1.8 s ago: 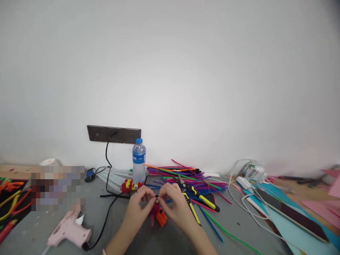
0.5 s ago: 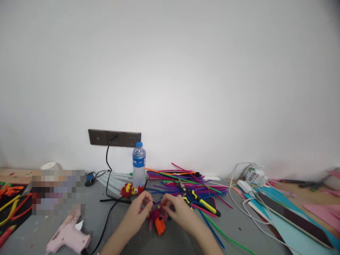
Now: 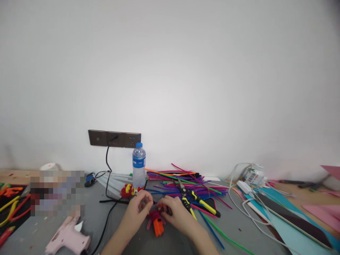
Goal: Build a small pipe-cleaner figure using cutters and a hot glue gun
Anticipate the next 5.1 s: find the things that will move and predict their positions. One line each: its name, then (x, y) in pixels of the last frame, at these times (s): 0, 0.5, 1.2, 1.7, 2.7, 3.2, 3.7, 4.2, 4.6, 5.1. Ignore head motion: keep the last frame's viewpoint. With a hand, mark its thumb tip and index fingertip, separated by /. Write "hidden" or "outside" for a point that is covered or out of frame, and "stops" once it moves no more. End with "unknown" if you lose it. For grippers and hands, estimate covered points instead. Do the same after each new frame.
left hand: (153, 202)/(152, 204) (152, 208)/(151, 210) (154, 215)/(156, 218) (154, 217)/(157, 219) (153, 216)/(154, 221) (153, 212)/(153, 217) (153, 211)/(153, 217) (154, 213)/(153, 217) (156, 215)/(154, 217) (157, 213)/(152, 213)
right hand: (166, 213)/(158, 211) (168, 217)/(163, 215) (171, 212)/(166, 210) (169, 207)/(166, 208) (168, 205)/(164, 207) (161, 215)/(159, 217) (160, 213)/(160, 215) (162, 212)/(161, 213) (168, 217)/(166, 217) (168, 215)/(167, 215)

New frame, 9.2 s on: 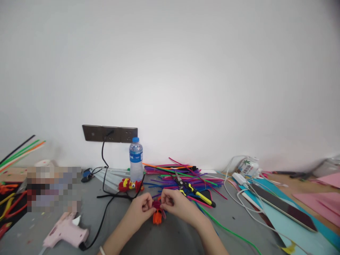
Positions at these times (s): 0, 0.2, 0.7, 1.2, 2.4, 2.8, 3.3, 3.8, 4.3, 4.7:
long black pipe cleaner: (124, 196) (124, 196) (124, 196) (124, 196) (135, 196) (145, 202) (144, 191) (142, 193) (142, 207) (141, 208)
left hand: (155, 209)/(149, 208) (154, 207)/(148, 206) (154, 209)/(149, 207) (153, 208)/(149, 208) (139, 191)/(140, 195) (149, 198)/(151, 202) (144, 192)/(149, 193) (146, 192)/(146, 197) (153, 200)/(153, 206) (151, 200)/(151, 209)
right hand: (164, 207)/(164, 207) (165, 208)/(164, 207) (165, 210)/(163, 209) (163, 210)/(163, 209) (164, 192)/(166, 194) (165, 183)/(160, 192) (172, 177)/(166, 187) (173, 178)/(163, 182) (162, 186)/(159, 197) (163, 185)/(160, 187)

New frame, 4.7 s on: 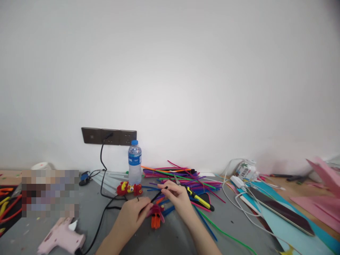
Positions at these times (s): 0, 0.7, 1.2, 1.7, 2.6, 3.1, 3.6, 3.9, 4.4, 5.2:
yellow and black cutters: (189, 195) (189, 195) (186, 196) (188, 187) (168, 198) (168, 198) (165, 202) (163, 201) (163, 203) (162, 204)
long black pipe cleaner: (139, 212) (140, 210) (138, 209) (134, 213) (132, 210) (132, 210) (131, 212) (130, 214) stops
left hand: (150, 203)/(150, 213) (150, 202)/(154, 202) (146, 200)/(151, 200) (148, 200)/(151, 212) (145, 196)/(151, 187) (145, 197)/(151, 188) (148, 198)/(154, 196) (147, 197)/(151, 204) (146, 197)/(151, 205) (145, 199)/(151, 202)
right hand: (161, 189)/(158, 191) (194, 172)/(190, 188) (187, 209)/(186, 183) (188, 192)/(184, 176) (172, 211)/(162, 186) (173, 211)/(163, 187) (169, 214)/(159, 191) (167, 215)/(158, 194) (167, 217)/(158, 200) (167, 217)/(157, 205)

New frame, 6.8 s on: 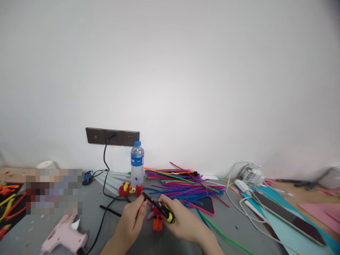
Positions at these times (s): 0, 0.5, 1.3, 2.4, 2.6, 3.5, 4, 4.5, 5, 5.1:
yellow and black cutters: (165, 212) (174, 196) (182, 193) (185, 197) stops
long black pipe cleaner: (130, 216) (130, 219) (126, 214) (120, 216) stops
short black pipe-cleaner piece: (137, 179) hidden hidden hidden hidden hidden (154, 197) (152, 199) (154, 202) (154, 203)
left hand: (145, 203)/(151, 207) (158, 213)/(162, 215) (142, 198)/(143, 197) (122, 183)/(121, 181) (123, 183)/(122, 178) (122, 178)/(122, 177) (150, 197)/(155, 198) (152, 200)/(145, 199) (151, 203)/(150, 200) (150, 203)/(151, 201)
right hand: (167, 221)/(160, 214) (178, 206)/(170, 190) (179, 194)/(182, 183) (178, 195)/(181, 183) (178, 195)/(181, 183) (178, 195)/(180, 184) (165, 192)/(160, 189) (154, 200)/(152, 202) (153, 202)/(156, 204) (154, 202)/(157, 204)

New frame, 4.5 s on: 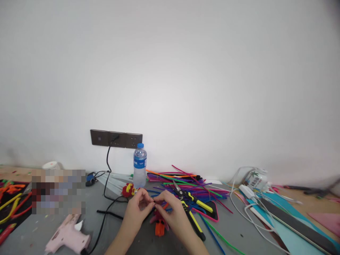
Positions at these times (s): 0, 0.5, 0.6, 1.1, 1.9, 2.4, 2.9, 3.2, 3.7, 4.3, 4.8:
short black pipe-cleaner piece: (154, 202) (156, 206) (156, 206) (159, 210) (161, 221) (163, 222) (161, 213) (156, 205) (157, 205) (156, 206) (155, 208)
left hand: (154, 203)/(147, 202) (153, 206)/(152, 203) (152, 206)/(153, 204) (158, 210)/(157, 212) (162, 223)/(159, 225) (166, 224)/(161, 226) (158, 212)/(158, 211) (154, 205)/(154, 206) (153, 206)/(155, 208) (151, 205)/(153, 207) (147, 217)/(151, 213)
right hand: (156, 203)/(154, 205) (156, 205)/(158, 207) (156, 205)/(159, 208) (159, 209)/(162, 211) (160, 223)/(162, 220) (162, 223)/(163, 220) (163, 217)/(165, 216) (163, 224)/(164, 224) (162, 229)/(160, 230) (169, 219)/(166, 219) (163, 228)/(162, 229)

